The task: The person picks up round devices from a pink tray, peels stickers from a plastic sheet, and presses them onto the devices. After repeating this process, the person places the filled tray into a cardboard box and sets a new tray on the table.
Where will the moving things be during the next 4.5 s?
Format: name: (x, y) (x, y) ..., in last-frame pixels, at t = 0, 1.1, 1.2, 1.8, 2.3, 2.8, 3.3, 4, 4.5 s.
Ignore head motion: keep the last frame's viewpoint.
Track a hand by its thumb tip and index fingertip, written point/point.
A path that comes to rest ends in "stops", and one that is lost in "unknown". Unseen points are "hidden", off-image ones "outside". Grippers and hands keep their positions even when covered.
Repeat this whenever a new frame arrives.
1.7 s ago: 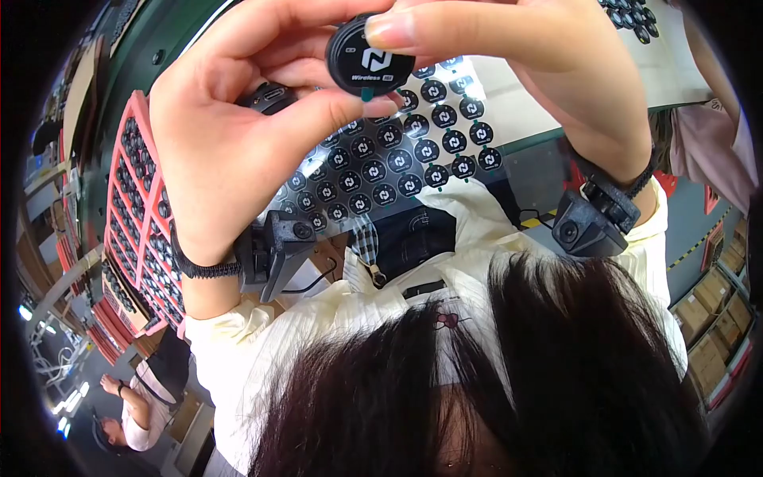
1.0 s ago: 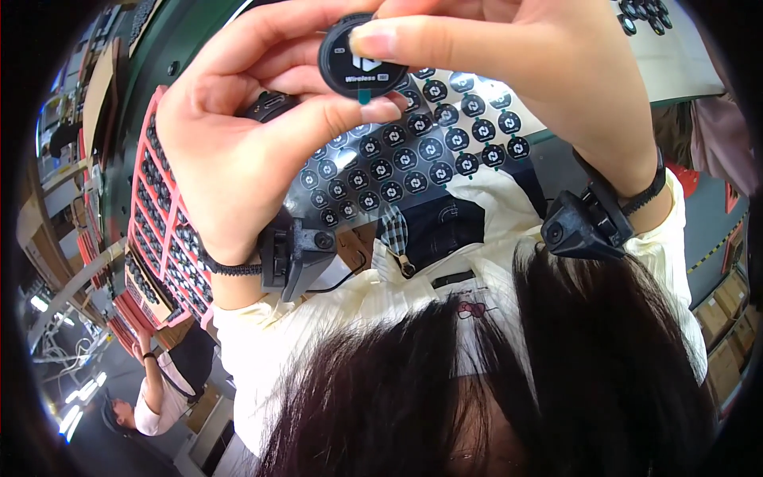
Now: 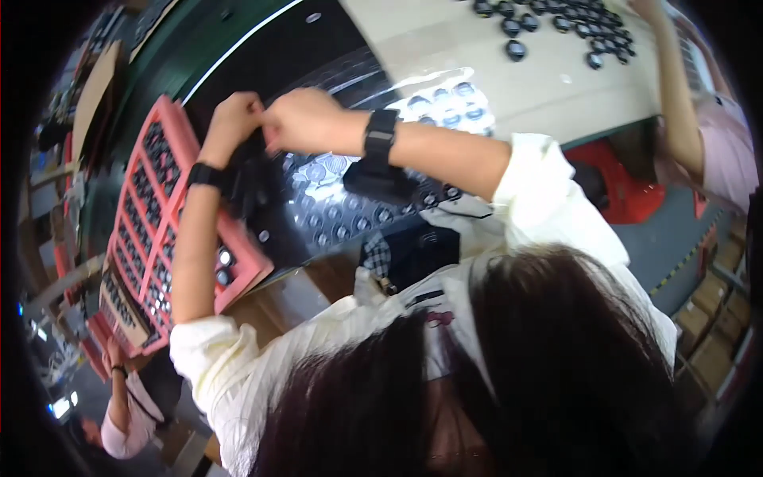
round black device: hidden (454, 54) (423, 66) (375, 123) (353, 119) (295, 198) hidden hidden hidden
round black logo sticker: hidden (526, 78) (503, 78) (384, 125) (356, 120) (295, 198) hidden hidden hidden
left hand: (270, 114)/(254, 116) (464, 79)/(457, 44) (433, 94)/(418, 44) (373, 146)/(314, 104) (369, 139)/(294, 102) (302, 215)/(281, 178) (145, 203)/(141, 188) (148, 189)/(141, 193) (151, 188)/(145, 195)
right hand: (276, 145)/(280, 139) (532, 79)/(538, 77) (538, 118)/(541, 106) (408, 121)/(384, 76) (390, 99)/(398, 37) (382, 154)/(364, 41) (471, 117)/(467, 70) (475, 118)/(464, 88) (475, 115)/(462, 91)

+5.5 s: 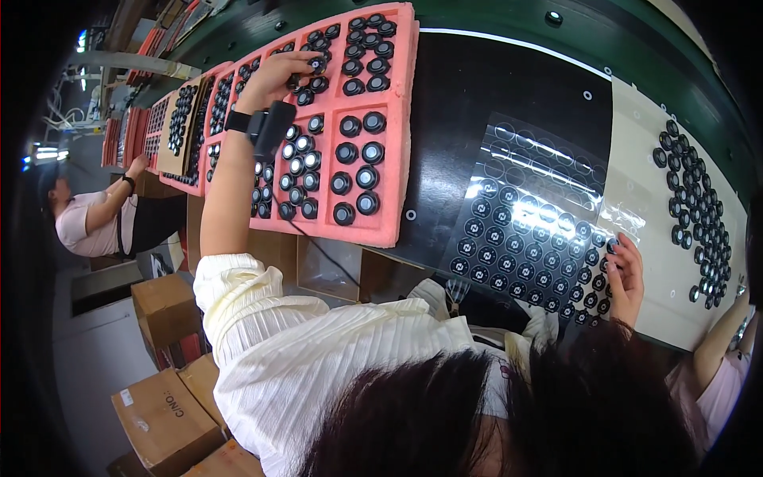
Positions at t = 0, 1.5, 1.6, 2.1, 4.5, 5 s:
left hand: (316, 59)/(322, 61) (306, 100)/(296, 89) (305, 99)/(292, 92) (323, 88)/(313, 81) (319, 89)/(309, 88) (317, 89)/(320, 75)

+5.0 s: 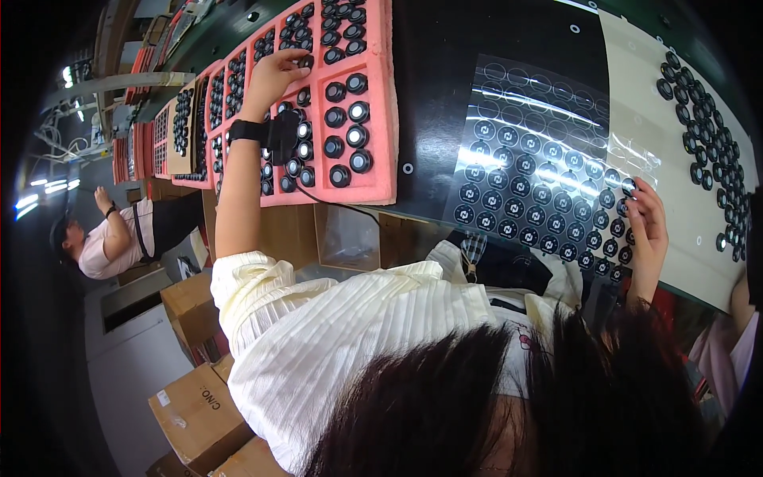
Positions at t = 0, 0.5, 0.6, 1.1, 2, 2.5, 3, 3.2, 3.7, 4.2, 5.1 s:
clear plastic sticker sheet: (548, 165) (548, 165) (548, 165) (548, 165) (556, 148) (561, 151) (555, 145) (556, 145) (557, 155) (569, 149) (566, 159)
left hand: (303, 66)/(304, 53) (302, 67)/(303, 51) (301, 68)/(301, 55) (305, 83)/(294, 62) (469, 125)/(451, 91) (486, 169)/(484, 167) (492, 165)/(485, 162) (492, 167)/(480, 164) (492, 152)/(478, 145) (569, 234)/(576, 190) (468, 216)/(474, 176)

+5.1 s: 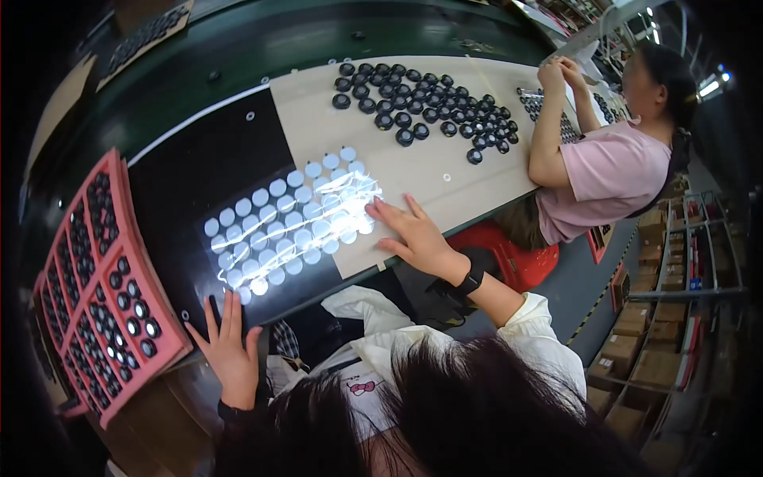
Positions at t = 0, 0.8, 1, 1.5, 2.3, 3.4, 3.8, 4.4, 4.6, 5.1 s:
clear plastic sticker sheet: (292, 227) (285, 260) (280, 252) stops
bunch of round black devices: (379, 95) (379, 95) (376, 93) (334, 106) (277, 130) (284, 142) stops
round black device: hidden hidden hidden hidden hidden hidden (295, 165) (301, 190) (298, 187) (292, 187)
round black logo sticker: hidden (400, 218) (350, 214) (350, 214) (350, 214) (345, 202) (355, 166) (317, 179) (310, 181) (305, 183)
left hand: (254, 326)/(233, 293) (133, 236)/(140, 227) (181, 225)/(164, 203) (323, 352)/(322, 288) (334, 355)/(340, 298) (302, 203)/(288, 182) (295, 175)/(298, 153) (295, 206)/(288, 164) (293, 202)/(283, 159) (294, 199)/(283, 152)
right hand: (382, 241)/(376, 198) (386, 143)/(378, 88) (361, 127)/(367, 75) unknown

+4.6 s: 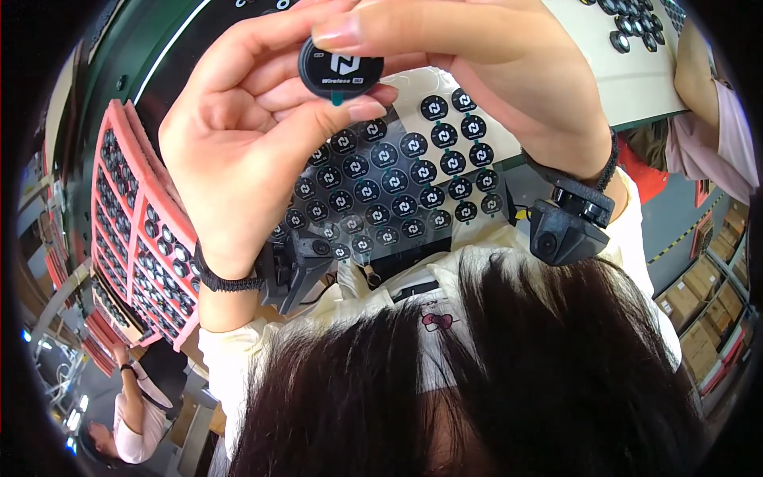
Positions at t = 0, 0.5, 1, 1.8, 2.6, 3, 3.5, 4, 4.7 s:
round black device: (340, 64) (324, 68) (319, 79) hidden (321, 115) (309, 128) (300, 126) (329, 130) hidden
round black logo sticker: (343, 64) (333, 68) (323, 79) hidden hidden hidden hidden hidden hidden
round black device: (395, 10) (395, 10) (395, 10) (392, 10) (393, 58) (376, 61) (356, 56) (387, 90) hidden
round black logo sticker: (464, 100) (464, 100) (464, 100) (471, 47) (455, 60) (409, 63) (380, 58) (395, 91) hidden
left hand: (334, 93)/(302, 25) (332, 90)/(295, 14) (364, 87)/(359, 70) (397, 17)/outside (396, 91)/outside (399, 86)/outside (384, 74)/outside (387, 114)/(391, 59) (432, 77)/(391, 67)
right hand: (343, 14)/(331, 51) (341, 33)/(325, 39) (437, 87)/(440, 74) (479, 54)/(477, 46) (455, 17)/(438, 30) (451, 15)/(440, 38) (375, 43)/(388, 40) (447, 60)/(466, 7) (488, 105)/(485, 96)

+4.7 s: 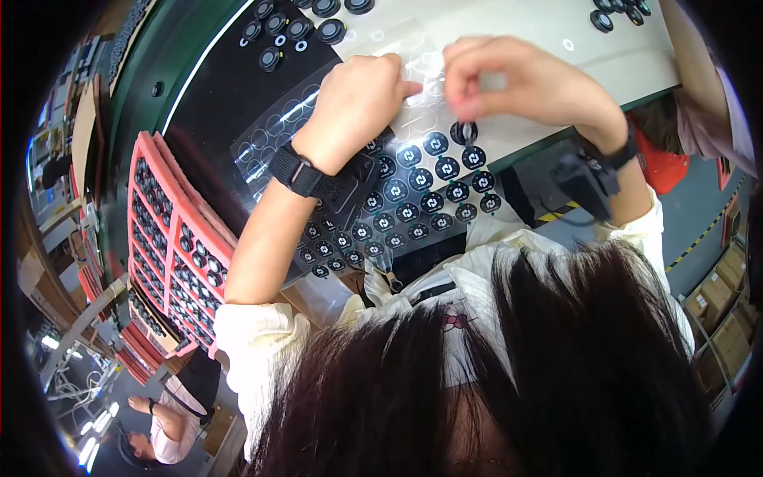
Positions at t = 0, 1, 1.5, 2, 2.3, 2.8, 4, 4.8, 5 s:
round black device: hidden (291, 134) (273, 180) (269, 187) (257, 200) hidden hidden hidden hidden
round black device: hidden (322, 81) (311, 118) (293, 125) (291, 126) (236, 251) (223, 260) hidden hidden
round black logo sticker: (464, 131) (351, 73) (319, 113) (300, 120) (303, 125) (242, 243) hidden hidden hidden
left hand: (423, 91)/(385, 87) (354, 98)/(306, 56) (352, 125)/(249, 108) (344, 119)/(239, 112) (331, 134)/(235, 133) (258, 265)/(232, 242) (228, 262)/(219, 261) (210, 273)/(209, 274) (217, 281)/(215, 270)
right hand: (472, 110)/(467, 102) (356, 61)/(360, 68) (354, 95)/(334, 50) (399, 84)/(395, 19) (320, 111)/(322, 21) (374, 114)/(349, 61) (435, 80)/(417, 59) (432, 84)/(411, 67) (430, 86)/(413, 68)

